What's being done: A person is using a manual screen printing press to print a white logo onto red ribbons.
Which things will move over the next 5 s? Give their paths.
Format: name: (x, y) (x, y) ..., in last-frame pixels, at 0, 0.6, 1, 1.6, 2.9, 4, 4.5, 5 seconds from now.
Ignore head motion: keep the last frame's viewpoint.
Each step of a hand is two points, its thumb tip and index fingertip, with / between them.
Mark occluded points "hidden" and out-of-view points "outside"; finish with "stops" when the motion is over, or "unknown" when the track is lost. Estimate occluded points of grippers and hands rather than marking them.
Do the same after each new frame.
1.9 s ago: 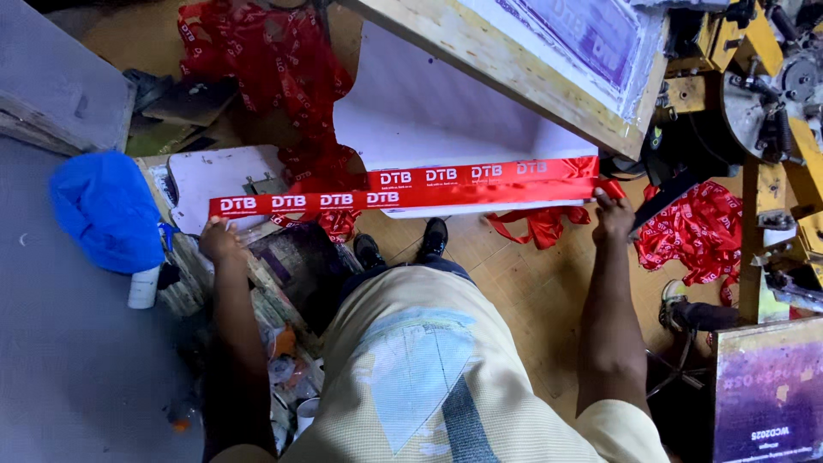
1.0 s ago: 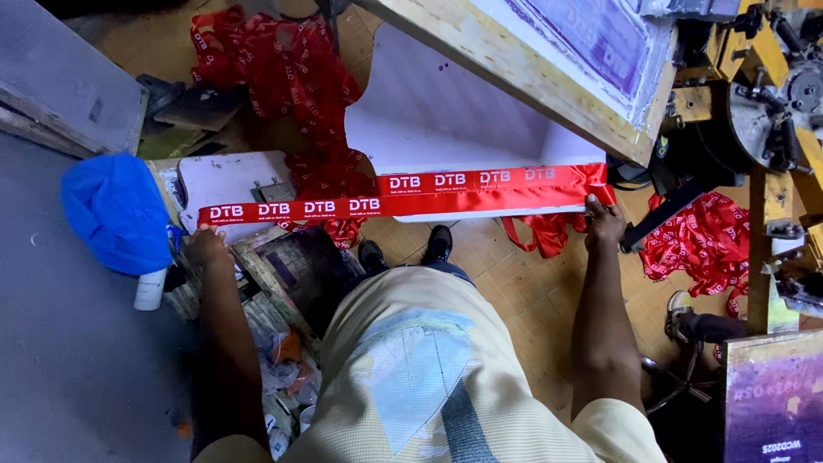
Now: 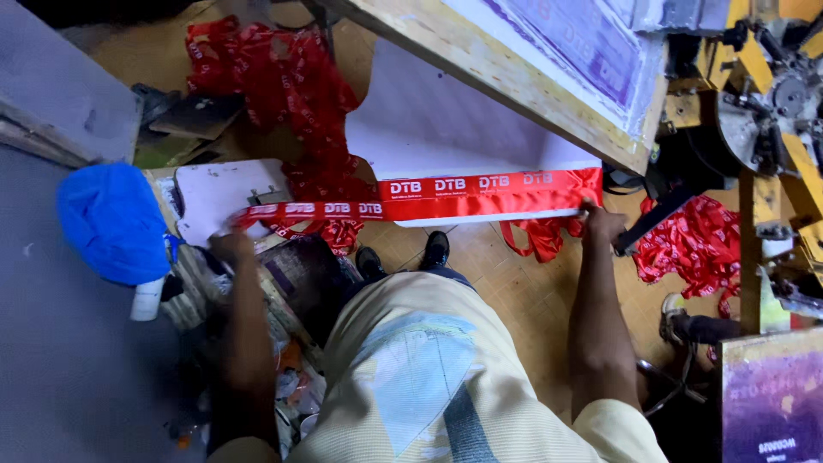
red ribbon with white DTB logos: (411, 208) (446, 211) (448, 208) (456, 211) stops
red ribbon with white DTB logos: (471, 185) (471, 185) (471, 185) (461, 185) (485, 214) (410, 190) stops
left hand: (237, 218)/(225, 230) (393, 236)/(395, 216) (350, 196)/(365, 208) (356, 191)/(374, 201) (308, 209)/(302, 208) (181, 211)/(189, 201) (201, 209)/(199, 208) (199, 207)/(197, 201)
right hand: (594, 207)/(602, 211) (500, 222)/(506, 208) (556, 184)/(552, 187) (594, 169)/(593, 179) (673, 230)/(663, 220) (600, 178)/(611, 189) stops

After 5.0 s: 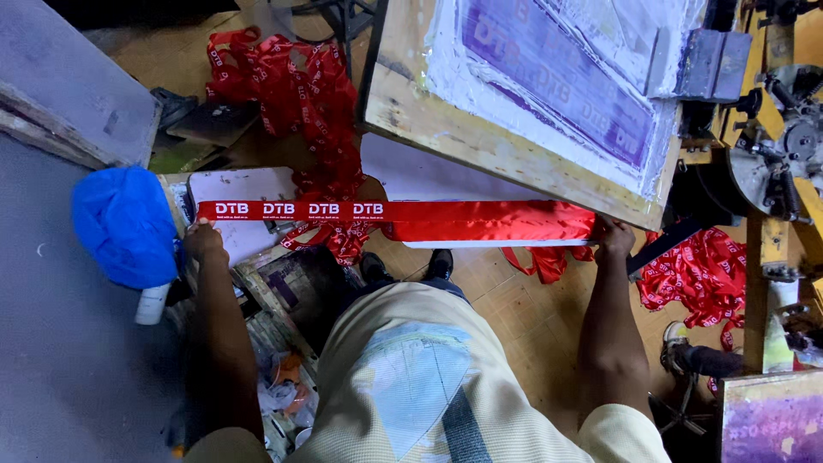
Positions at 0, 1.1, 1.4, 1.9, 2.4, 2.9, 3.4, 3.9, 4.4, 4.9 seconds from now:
red ribbon with white DTB logos: (457, 231) (489, 229) (456, 225) (452, 223) hidden hidden hidden hidden hidden hidden
red ribbon with white DTB logos: (405, 211) (473, 208) (456, 206) (458, 206) hidden hidden hidden hidden hidden hidden
wooden screen printing frame: (534, 75) (534, 75) (534, 75) (563, 0) (541, 76) (487, 168) (469, 177) (472, 168) (465, 157) (461, 162)
small dark squeegee: (701, 66) (701, 66) (701, 66) (701, 66) (701, 66) (618, 149) (551, 162) (579, 197) (469, 189) (352, 187)
left hand: (201, 213)/(199, 207) (418, 242)/(422, 219) (363, 228)/(358, 205) (398, 237)/(398, 248) (315, 179)/(357, 187) (351, 237)/(352, 245) (354, 235)/(354, 243) (355, 232)/(357, 246) (357, 230)/(360, 241) (366, 232)/(368, 247)
right hand: (601, 212)/(612, 220) (439, 230)/(450, 219) (531, 211)/(537, 205) (520, 182)/(545, 170) (527, 245)/(532, 240) (636, 137)/(657, 138) (558, 158)/(566, 152) (589, 190)/(594, 187) (475, 192)/(488, 190) (387, 192)/(385, 184)

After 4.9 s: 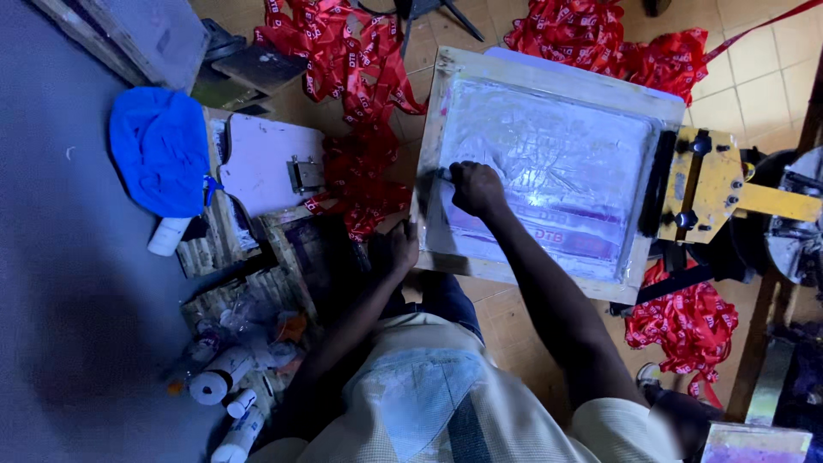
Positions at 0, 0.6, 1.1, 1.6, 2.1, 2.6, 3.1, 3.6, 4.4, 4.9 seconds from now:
wooden screen printing frame: (543, 175) (542, 165) (542, 156) (534, 165) (532, 164) (526, 162) (524, 167) (522, 171) (525, 170) (529, 170)
small dark squeegee: (447, 176) (431, 229) (479, 233) (581, 256) (655, 266) (673, 232) (671, 217) (623, 217) (633, 232) (620, 245)
right hand: (459, 187)/(456, 178) (443, 234)/(449, 234) (487, 230)/(484, 221) (567, 265)/(570, 268) (624, 276)/(631, 278) (648, 240)/(632, 224) (638, 227)/(650, 220) (595, 238)/(597, 221) (626, 253)/(632, 248) (621, 250)/(628, 260)

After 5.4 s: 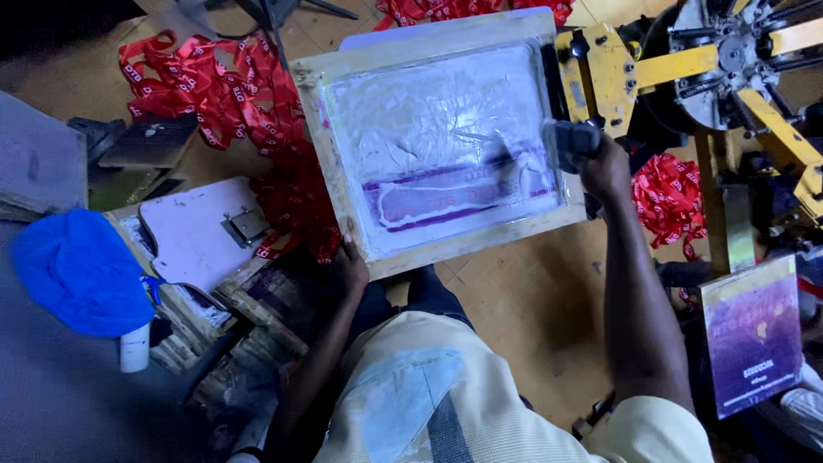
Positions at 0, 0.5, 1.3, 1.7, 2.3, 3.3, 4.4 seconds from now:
small dark squeegee: (570, 144) (554, 169) (367, 211) (462, 180) (507, 175) (424, 110) (537, 119)
right hand: (568, 155)/(580, 140) (565, 169)/(574, 164) (382, 223)/(389, 210) (467, 189)/(475, 184) (515, 178)/(530, 171) (448, 119)/(442, 100) (548, 115)/(561, 104)

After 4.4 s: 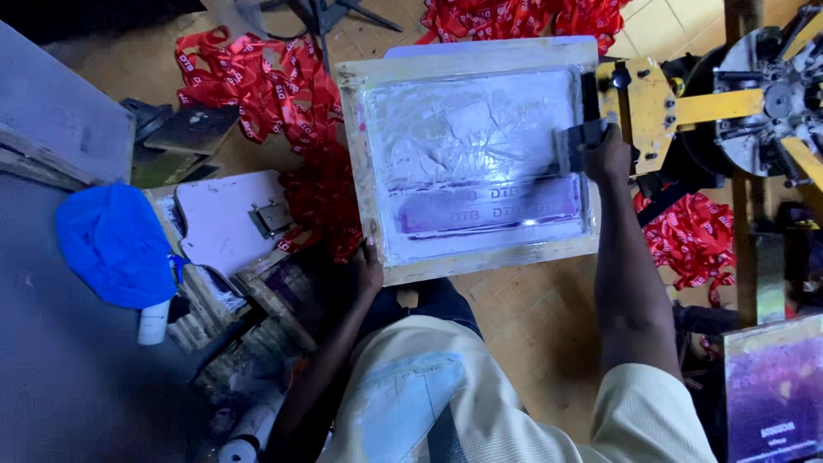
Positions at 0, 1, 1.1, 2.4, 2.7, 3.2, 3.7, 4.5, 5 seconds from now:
red ribbon with white DTB logos: hidden hidden (447, 215) (447, 215) (447, 215) (458, 228) (460, 224) (462, 222) (431, 233)
wooden screen printing frame: (476, 157) (538, 185) (535, 195) (583, 81) (611, 93) stops
small dark squeegee: (579, 145) (722, 64) stops
left hand: (371, 233)/(374, 240) (384, 228)/(385, 236) (383, 232)/(390, 237) (413, 248)/(409, 255) (415, 242)/(417, 249) (391, 240)/(392, 241) (386, 244)/(394, 236) (284, 246)/(281, 246) (243, 265)/(244, 261)
right hand: (588, 142)/(603, 133) (500, 267)/(497, 271) (510, 261)/(511, 265) (624, 209)/(632, 212) (591, 218)/(596, 221) (604, 205)/(589, 215) (605, 210)/(608, 213) (652, 212)/(651, 233) (612, 213)/(612, 219)

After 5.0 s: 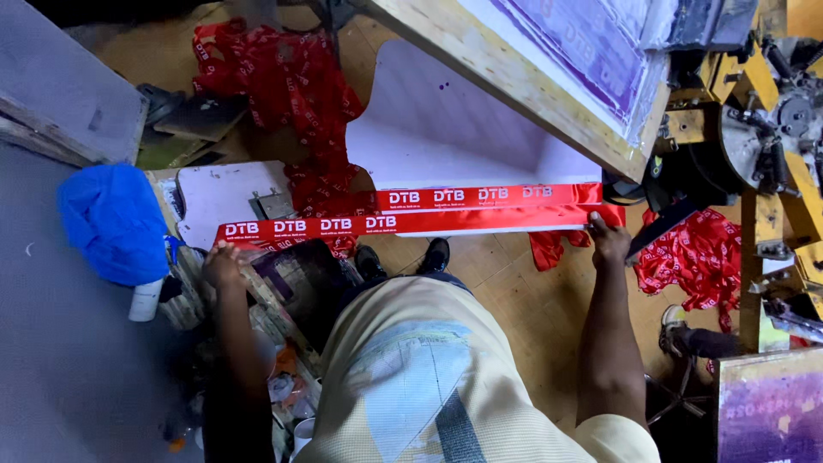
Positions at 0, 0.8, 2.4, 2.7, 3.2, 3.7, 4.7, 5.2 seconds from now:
red ribbon with white DTB logos: (414, 224) (407, 218) (411, 217) (446, 210) stops
red ribbon with white DTB logos: (469, 197) (469, 197) (469, 197) (469, 197) (469, 197) (462, 186) (437, 198) (399, 195)
left hand: (212, 239)/(213, 234) (185, 236)/(194, 232) (234, 238)/(229, 237) (399, 229)/(392, 214) (353, 198)/(363, 206) (361, 194)/(367, 201) (235, 200)/(239, 203) (176, 202)/(174, 199)
right hand: (604, 212)/(604, 218) (600, 212)/(606, 225) (589, 206)/(609, 223) (483, 234)/(479, 220) (604, 188)/(600, 195) (610, 181)/(602, 187) (641, 198)/(641, 206) (611, 184)/(619, 191)

